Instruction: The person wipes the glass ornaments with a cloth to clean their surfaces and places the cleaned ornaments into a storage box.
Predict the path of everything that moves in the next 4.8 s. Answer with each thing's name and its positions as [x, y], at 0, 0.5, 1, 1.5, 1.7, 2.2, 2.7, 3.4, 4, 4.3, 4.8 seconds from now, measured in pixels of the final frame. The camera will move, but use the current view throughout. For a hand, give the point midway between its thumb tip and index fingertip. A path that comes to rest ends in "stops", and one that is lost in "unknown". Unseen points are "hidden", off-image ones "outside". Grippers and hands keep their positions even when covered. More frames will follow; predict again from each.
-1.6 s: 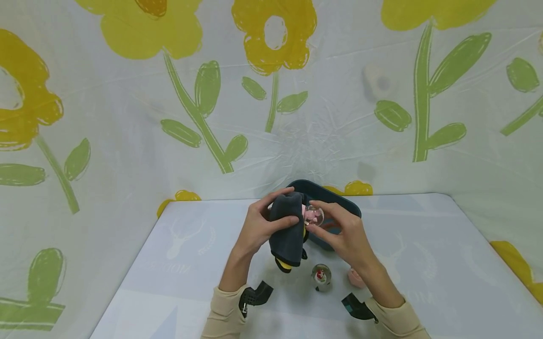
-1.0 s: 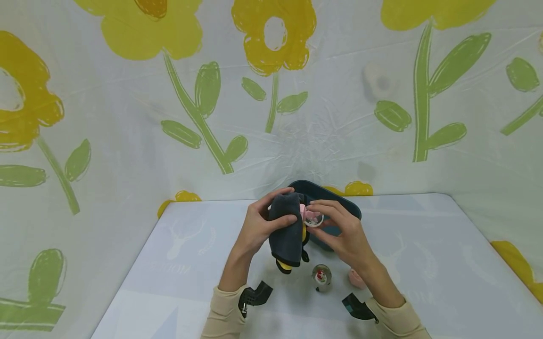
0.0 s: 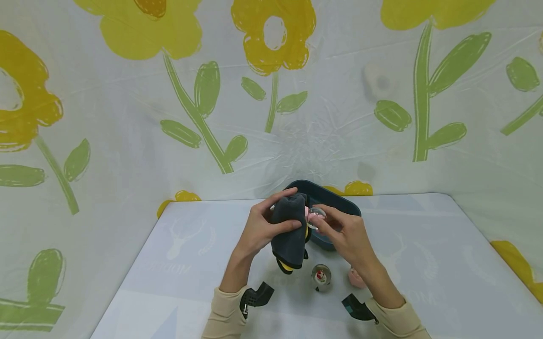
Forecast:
dark gray and yellow cloth: [289, 233] [286, 231] [285, 232] [287, 234] [288, 233] [285, 232] [286, 231] [276, 226] stops
small snow globe with pink base: [315, 218] [311, 217] [310, 218] [313, 220] [314, 221] [309, 218] [311, 218] [313, 214] [319, 205] [317, 203] [313, 191]
left hand: [295, 208] [291, 204] [290, 204] [293, 208] [294, 210] [290, 204] [290, 202] [279, 200] [275, 199] unknown
right hand: [313, 216] [308, 223] [308, 224] [311, 221] [311, 221] [306, 223] [306, 221] [313, 216] [317, 201] [315, 200] [310, 189]

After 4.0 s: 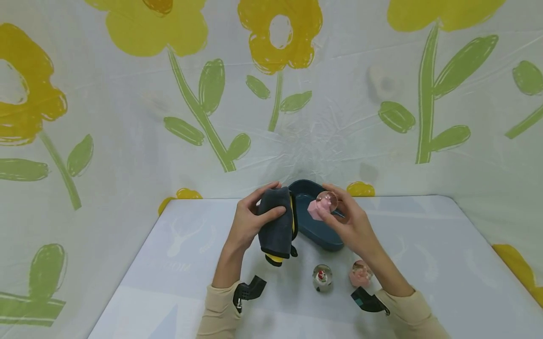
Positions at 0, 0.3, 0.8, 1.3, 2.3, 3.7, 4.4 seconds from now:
small snow globe with pink base: [322, 205] [320, 203] [317, 191] [311, 189] [302, 191] [298, 199] [298, 199]
right hand: [321, 201] [319, 200] [314, 189] [307, 184] [297, 188] [295, 197] [296, 197]

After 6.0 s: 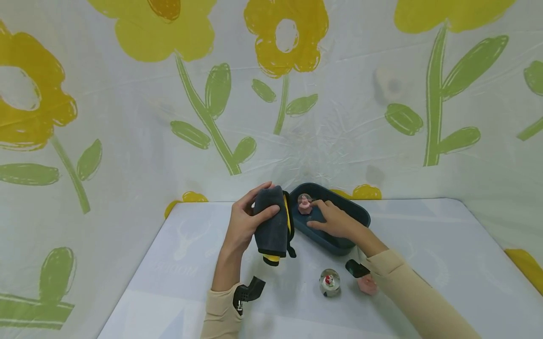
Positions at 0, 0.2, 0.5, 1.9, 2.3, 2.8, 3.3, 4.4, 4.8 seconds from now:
snow globe with white base and red figure: [329, 282] [329, 282] [329, 282] [329, 282] [329, 282] [330, 280] [330, 281] [322, 269] [327, 259]
right hand: [309, 214] [310, 216] [312, 222] [320, 268] [320, 281] [323, 283] [324, 284] [317, 271] [321, 261]

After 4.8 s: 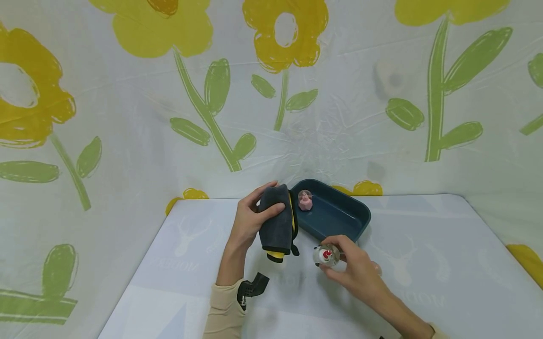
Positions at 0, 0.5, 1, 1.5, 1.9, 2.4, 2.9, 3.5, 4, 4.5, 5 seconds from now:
dark gray and yellow cloth: [277, 221] [277, 221] [278, 222] [279, 223] [281, 223] [282, 224] [284, 224] [290, 227] [290, 227] stops
snow globe with white base and red figure: [327, 255] [327, 231] [330, 221] [338, 207] [339, 210] [336, 209] [324, 213] [316, 214] [311, 216] [311, 220] [315, 218]
left hand: [277, 195] [278, 195] [278, 196] [280, 196] [281, 197] [284, 198] [285, 198] [292, 199] [293, 199] [295, 200] [299, 204]
right hand: [322, 258] [324, 235] [327, 223] [332, 206] [337, 211] [334, 211] [328, 213] [320, 216] [315, 218] [313, 229] [319, 218]

